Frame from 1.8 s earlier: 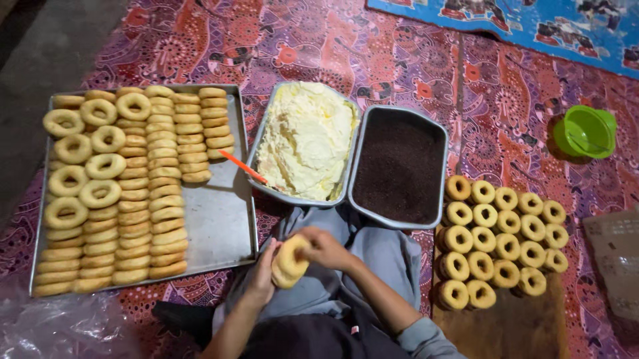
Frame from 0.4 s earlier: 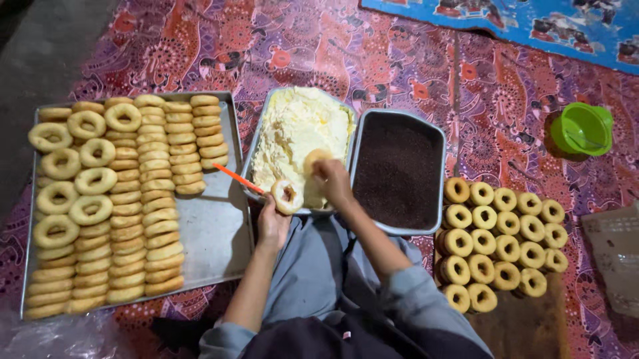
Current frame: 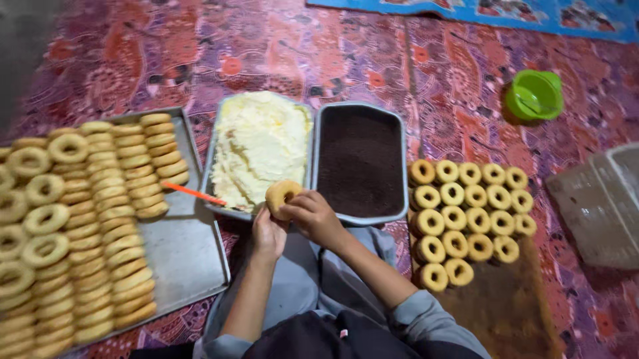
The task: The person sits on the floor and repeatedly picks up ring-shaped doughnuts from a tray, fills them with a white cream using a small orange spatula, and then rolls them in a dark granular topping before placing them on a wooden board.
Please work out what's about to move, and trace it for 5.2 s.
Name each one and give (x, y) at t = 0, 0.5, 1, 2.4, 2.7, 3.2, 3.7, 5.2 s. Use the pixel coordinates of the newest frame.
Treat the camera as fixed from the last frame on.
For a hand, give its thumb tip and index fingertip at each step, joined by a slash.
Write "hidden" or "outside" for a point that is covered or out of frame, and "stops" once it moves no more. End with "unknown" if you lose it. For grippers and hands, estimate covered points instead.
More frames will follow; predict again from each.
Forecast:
ring doughnut: (284, 196) (366, 193) (371, 183) (524, 249) (532, 255) (521, 252) stops
ring doughnut: (275, 208) (334, 197) (350, 188) hidden hidden hidden hidden hidden
ring doughnut: hidden hidden hidden hidden hidden (204, 245) (247, 245) (265, 170)
ring doughnut: hidden hidden hidden hidden hidden hidden (240, 251) (246, 213)
left hand: (265, 203)/(273, 193) (328, 194)/(333, 191) (339, 185)/(347, 183) (204, 248)/(199, 246) (162, 227)/(147, 211) (204, 239)/(197, 235) (226, 238)/(240, 235) (227, 210)/(243, 199)
right hand: (298, 216)/(290, 203) (365, 201)/(363, 191) (385, 191)/(383, 180) (546, 238)/(561, 245) (515, 238)/(531, 239) (295, 226)/(296, 211) (250, 259)/(247, 240) (265, 191)/(263, 178)

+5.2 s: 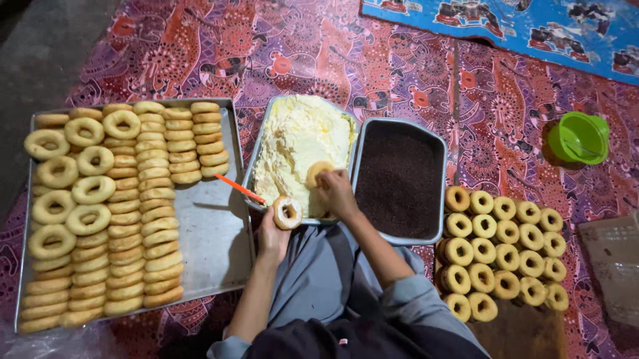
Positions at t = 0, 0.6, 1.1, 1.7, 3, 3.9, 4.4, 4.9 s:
ring doughnut: (319, 175) (395, 203) (421, 204) (460, 230) (505, 308) stops
ring doughnut: (287, 212) (353, 214) (383, 200) hidden hidden hidden hidden hidden
ring doughnut: hidden hidden hidden hidden hidden (255, 240) (329, 215) (280, 186)
ring doughnut: hidden hidden hidden hidden hidden (255, 258) (289, 237) (270, 211)
left hand: (269, 208)/(284, 198) (346, 207)/(350, 211) (373, 194)/(379, 195) (381, 205)/(376, 192) (182, 288)/(167, 262) (249, 246)/(249, 237) (272, 227)/(292, 224) (253, 203)/(269, 196)
right hand: (312, 195)/(313, 182) (383, 214)/(387, 205) (424, 209)/(424, 200) (467, 237)/(461, 233) (376, 190)/(377, 183) (390, 207)/(391, 199) (318, 230)/(323, 216) (289, 197)/(287, 188)

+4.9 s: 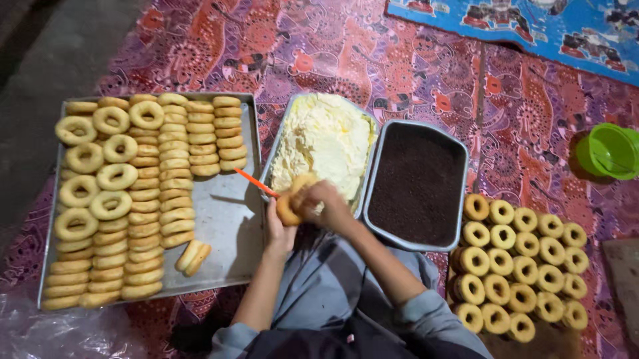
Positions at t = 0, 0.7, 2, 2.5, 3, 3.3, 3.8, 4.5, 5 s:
ring doughnut: (304, 187) (311, 199) (434, 209) (543, 335) (553, 334) stops
ring doughnut: (288, 209) (296, 201) (430, 211) hidden hidden hidden hidden hidden hidden
ring doughnut: hidden hidden hidden hidden hidden (253, 250) (341, 225) (310, 197) (351, 201)
ring doughnut: (188, 255) (188, 255) (188, 255) (188, 255) (185, 244) (229, 247) (317, 255) (295, 206) (336, 212)
ring doughnut: (199, 259) (199, 259) (199, 259) (199, 259) (194, 251) (258, 263) (248, 256) stops
left hand: (271, 201)/(287, 194) (282, 198)/(299, 190) (420, 206)/(416, 198) (255, 233)/(248, 225) (184, 247)/(176, 244) (248, 250)/(238, 241) (306, 238)/(309, 234) (280, 194)/(296, 187) (327, 199)/(340, 194)
right hand: (310, 198)/(308, 188) (322, 214)/(320, 201) (457, 220)/(452, 214) (565, 327)/(556, 320) (561, 324)/(583, 338) (392, 248)/(394, 236) (347, 222)/(348, 215) (316, 202)/(317, 188) (360, 216)/(360, 203)

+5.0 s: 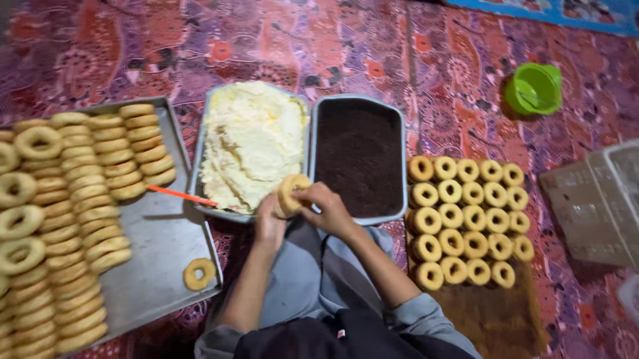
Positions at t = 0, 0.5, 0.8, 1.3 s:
ring doughnut: (295, 191) (375, 182) (357, 165) (484, 226)
ring doughnut: (282, 206) (353, 172) (350, 179) hidden
left hand: (271, 194)/(284, 186) (342, 174)/(340, 175) (339, 170)/(349, 165) (324, 190)/(328, 182)
right hand: (305, 206)/(301, 193) (385, 181)/(380, 172) (366, 179)/(369, 167) (494, 230)/(490, 224)

